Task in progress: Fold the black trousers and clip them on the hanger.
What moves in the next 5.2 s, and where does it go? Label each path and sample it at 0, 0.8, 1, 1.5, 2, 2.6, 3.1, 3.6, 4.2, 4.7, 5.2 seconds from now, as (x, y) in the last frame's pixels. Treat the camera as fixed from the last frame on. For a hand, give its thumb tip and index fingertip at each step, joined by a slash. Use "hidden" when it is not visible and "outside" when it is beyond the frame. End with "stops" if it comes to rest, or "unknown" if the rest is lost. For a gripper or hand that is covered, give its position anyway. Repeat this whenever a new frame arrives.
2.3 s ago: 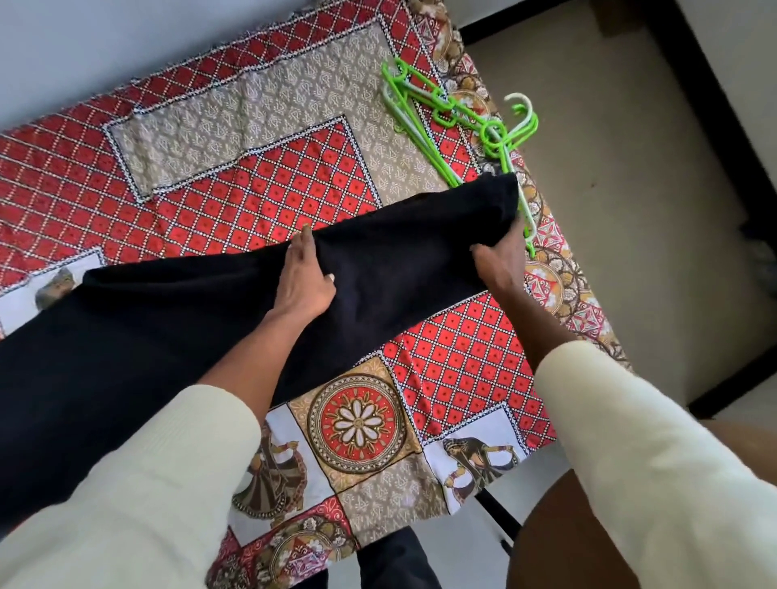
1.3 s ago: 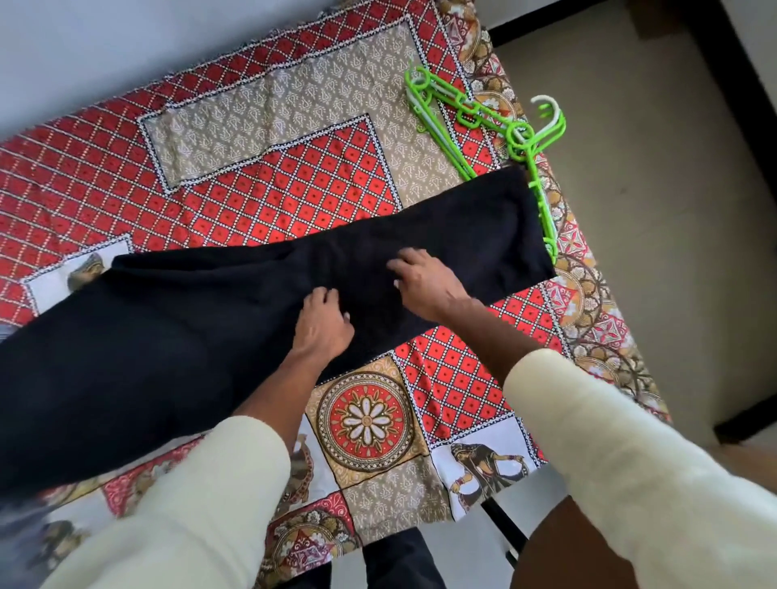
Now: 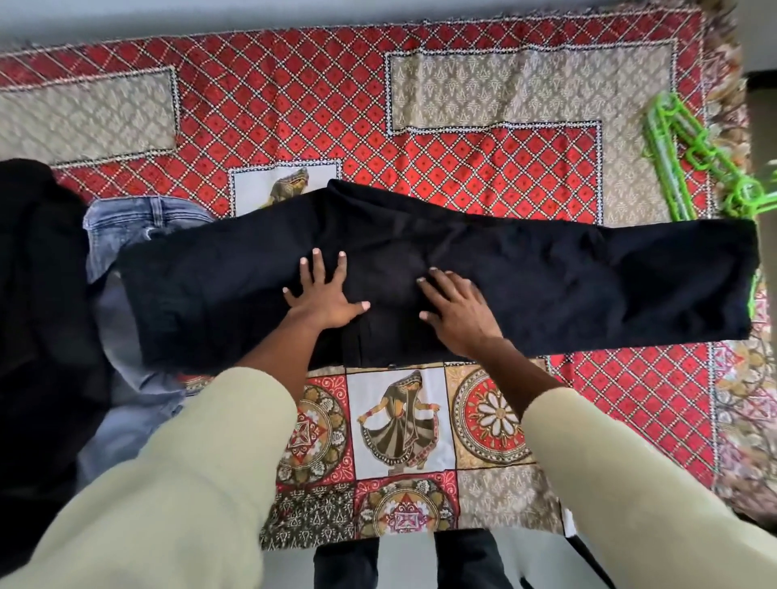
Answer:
black trousers: (388, 282) (540, 285) (580, 291) (584, 295) (563, 298) (492, 303) (327, 308) (255, 312) (257, 302) (248, 302) (256, 304)
left hand: (369, 305)/(341, 254) (585, 309)/(582, 269) (594, 312)/(583, 267) (631, 270)/(618, 272) (629, 276)/(598, 279) (564, 284)/(550, 287) (258, 312)/(250, 280) (226, 348)/(199, 351) (214, 337)/(175, 325) (160, 305)/(163, 310) (183, 296)/(167, 312)
right hand: (426, 311)/(427, 279) (678, 314)/(668, 305) outside/(769, 284) (719, 286)/(718, 275) (644, 308)/(626, 304) (591, 299)/(573, 313) (388, 307)/(387, 289) (288, 332)/(276, 319) (267, 276)/(264, 243) (249, 238)/(249, 225) (389, 271)/(452, 265)

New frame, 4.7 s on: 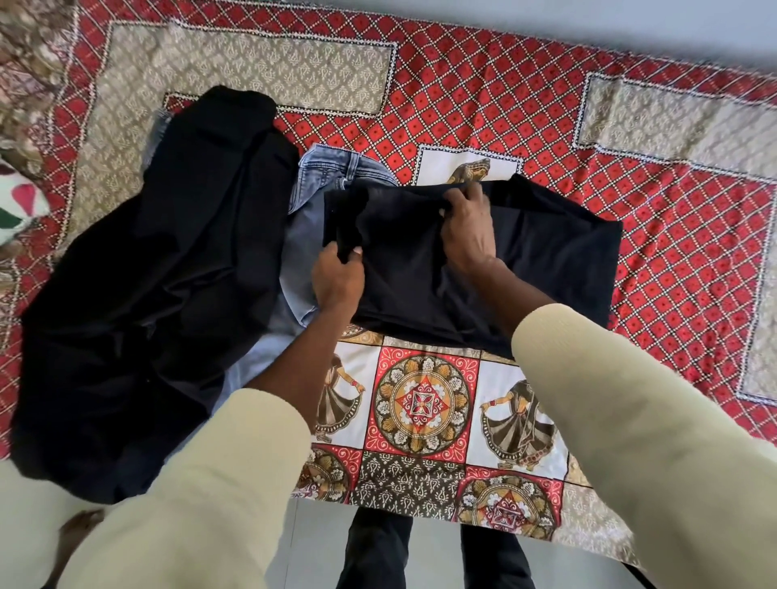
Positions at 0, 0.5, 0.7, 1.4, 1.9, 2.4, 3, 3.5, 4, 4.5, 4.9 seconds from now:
black trousers: (474, 261) (466, 266) (475, 269) (672, 331) (670, 331) (667, 322) stops
green plastic hanger: outside outside outside outside outside outside outside outside outside (767, 296) (685, 362)
left hand: (355, 248)/(347, 254) (373, 246)/(343, 258) (373, 251)/(345, 268) (593, 336)/(608, 292) (604, 328)/(599, 285) outside outside outside outside outside (691, 395)/(677, 383)
right hand: (450, 207)/(449, 197) (550, 272)/(610, 282) (565, 289)/(578, 286) (650, 368)/(676, 330) (702, 387)/(731, 363) outside outside outside outside outside (767, 399)/(765, 392)

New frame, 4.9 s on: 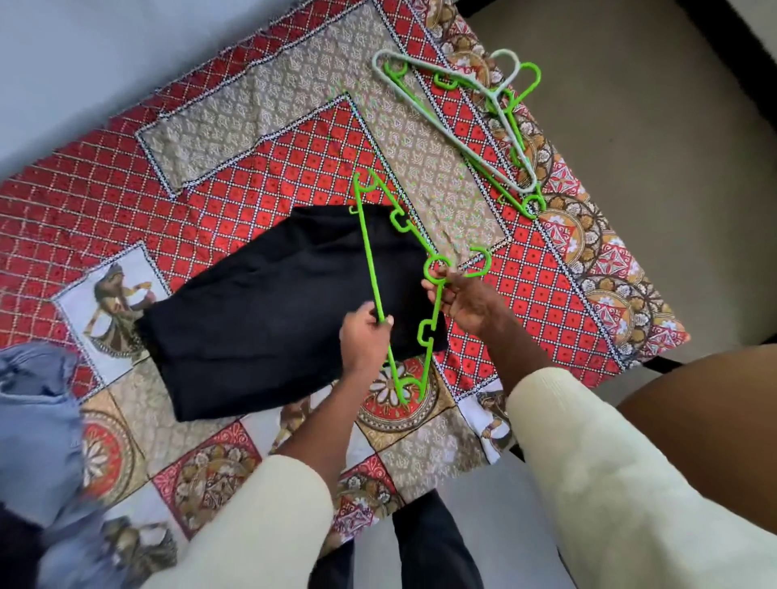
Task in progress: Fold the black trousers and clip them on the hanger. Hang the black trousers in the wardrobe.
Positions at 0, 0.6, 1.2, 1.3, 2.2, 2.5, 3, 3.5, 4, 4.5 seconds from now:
black trousers: (285, 313) (297, 312) (281, 312) (271, 319) (204, 338) (190, 345) (177, 349) (155, 351) outside hidden
green plastic hanger: (407, 277) (419, 274) (397, 266) (393, 265) (314, 310) (308, 323) (298, 320) (218, 305) outside hidden
left hand: (386, 322)/(379, 316) (428, 281)/(391, 269) (387, 278)/(366, 233) (366, 286)/(353, 229) (150, 378)/(157, 327) (143, 388)/(156, 353) (166, 368)/(143, 330) (203, 364)/(179, 343) outside unknown
right hand: (446, 273)/(436, 272) (452, 269)/(447, 266) (436, 254)/(429, 253) (428, 255)/(420, 254) (327, 310)/(322, 308) (324, 321)/(314, 320) (311, 315)/(301, 316) (203, 301)/(197, 320) outside unknown

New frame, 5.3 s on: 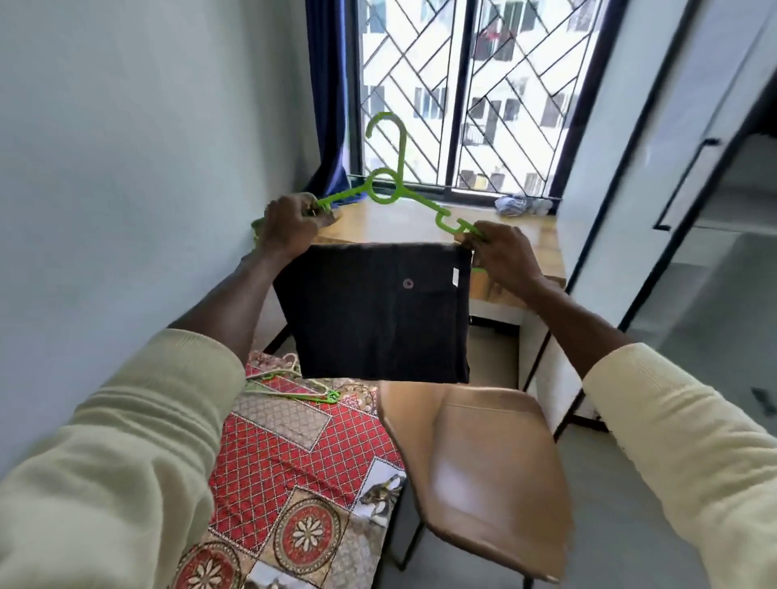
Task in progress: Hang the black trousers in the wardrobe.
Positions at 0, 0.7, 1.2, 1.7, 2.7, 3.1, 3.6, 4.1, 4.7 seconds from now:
black trousers: (379, 311) outside outside outside outside outside outside outside outside
green plastic hanger: (382, 206) outside outside outside outside outside outside outside outside
left hand: (338, 212)/(316, 226) (734, 201)/(708, 210) outside outside outside outside outside outside outside
right hand: (463, 236)/(477, 252) outside outside outside outside outside outside outside outside

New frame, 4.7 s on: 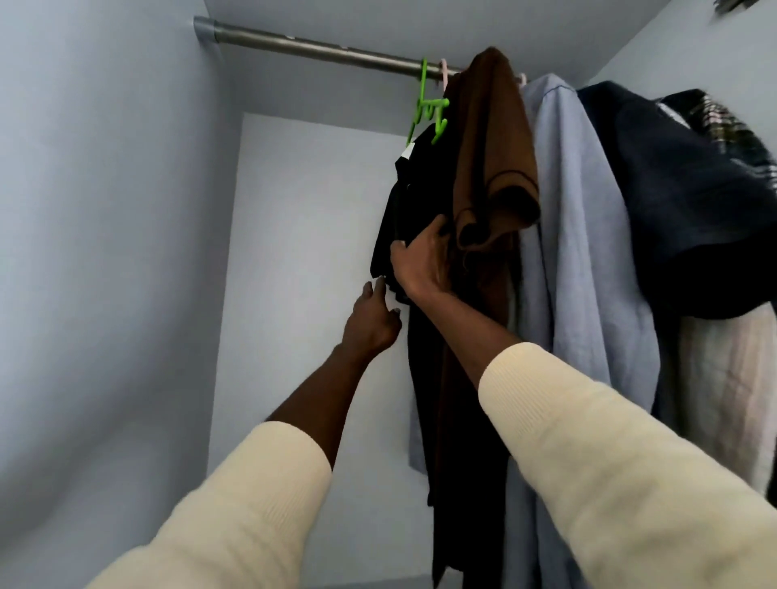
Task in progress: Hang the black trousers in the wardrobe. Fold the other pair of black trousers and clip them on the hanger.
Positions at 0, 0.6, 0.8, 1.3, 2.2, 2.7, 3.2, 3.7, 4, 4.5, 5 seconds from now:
black trousers: (413, 213) (443, 243) hidden hidden hidden hidden hidden hidden hidden hidden hidden
left hand: (395, 309)/(381, 277) (376, 481)/(362, 415) outside unknown
right hand: (401, 240)/(440, 219) (441, 442)/(435, 421) outside unknown

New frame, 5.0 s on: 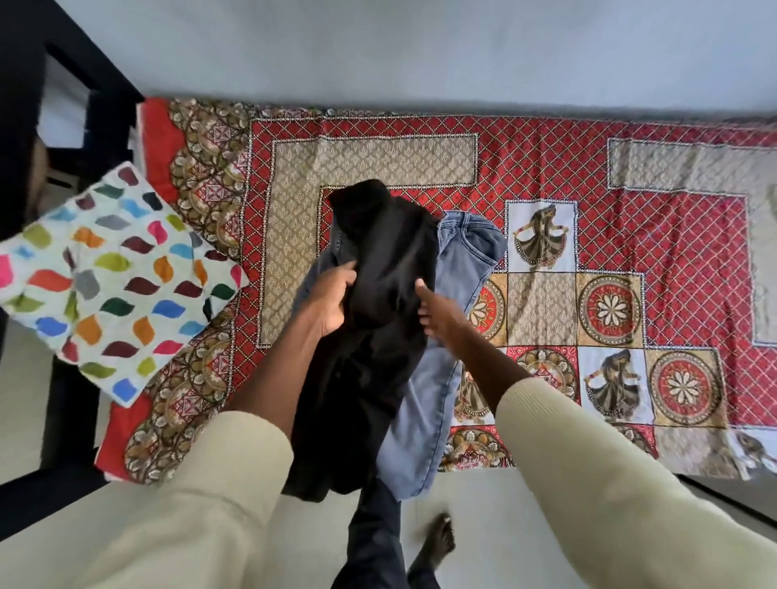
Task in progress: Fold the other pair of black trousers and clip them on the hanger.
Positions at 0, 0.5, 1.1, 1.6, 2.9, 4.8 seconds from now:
black trousers: (370, 322) (394, 378) outside outside outside outside
left hand: (359, 286)/(376, 264) (373, 340)/(376, 372) unknown
right hand: (412, 284)/(411, 310) (465, 334)/(455, 325) unknown

